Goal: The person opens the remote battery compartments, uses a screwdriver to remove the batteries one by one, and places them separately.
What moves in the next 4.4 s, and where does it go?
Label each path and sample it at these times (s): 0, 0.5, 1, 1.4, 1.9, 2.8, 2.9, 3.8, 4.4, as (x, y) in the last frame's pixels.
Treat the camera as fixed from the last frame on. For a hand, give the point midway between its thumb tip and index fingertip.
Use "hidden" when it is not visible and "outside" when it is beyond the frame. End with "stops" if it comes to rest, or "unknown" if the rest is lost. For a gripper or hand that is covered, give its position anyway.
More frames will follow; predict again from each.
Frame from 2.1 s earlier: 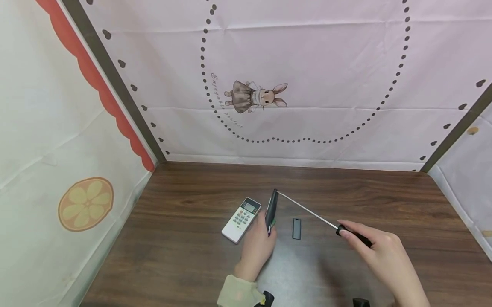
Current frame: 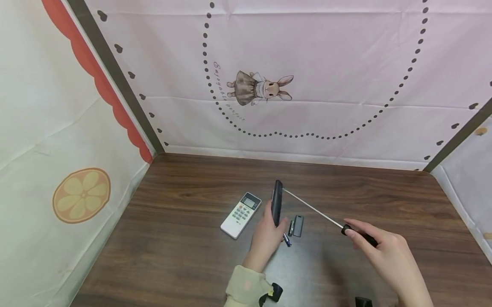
black remote control: (277, 203) (276, 203) (276, 204) (275, 208) (275, 216) (275, 222) stops
left hand: (269, 208) (270, 206) (268, 209) (265, 213) (262, 214) (261, 217) (260, 217) (260, 212) (254, 209)

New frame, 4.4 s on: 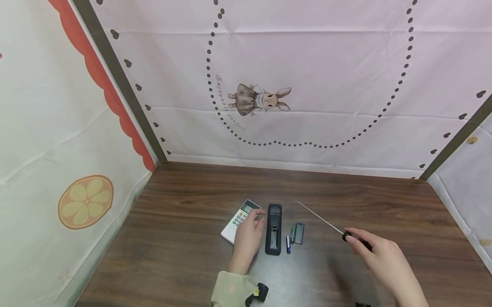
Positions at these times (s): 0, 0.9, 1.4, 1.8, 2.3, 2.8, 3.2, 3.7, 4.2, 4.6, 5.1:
white remote control: (240, 221) (240, 221) (242, 221) (243, 222) (244, 223) (248, 224) (249, 223) (253, 219) (257, 218) (257, 217) (267, 217)
screwdriver with black and yellow handle: (341, 233) (337, 238) (325, 245) (320, 249) stops
left hand: (254, 214) (254, 211) (246, 211) (242, 214) (237, 216) (238, 220) (239, 217) (243, 209) (245, 205) (244, 205) (257, 210)
right hand: (334, 231) (328, 240) (314, 251) (311, 260) (310, 257) (305, 242) (293, 233) (285, 227) (260, 226) (251, 235) (257, 238)

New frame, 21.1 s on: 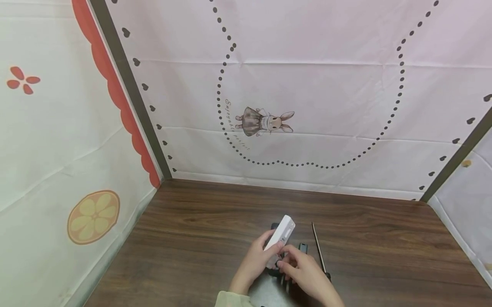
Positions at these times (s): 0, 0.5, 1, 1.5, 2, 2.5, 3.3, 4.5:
white remote control: (278, 240) (279, 240) (281, 241) (280, 238) (267, 232) (268, 231) (265, 229) (258, 222)
white battery cover: hidden (274, 260) (276, 261) (277, 257) (299, 244) (307, 267) (298, 280) (296, 281)
left hand: (271, 235) (272, 235) (273, 236) (270, 233) (259, 226) (259, 224) (252, 222) (245, 216)
right hand: (267, 256) (267, 257) (269, 260) (269, 257) (292, 243) (297, 261) (289, 270) (317, 261)

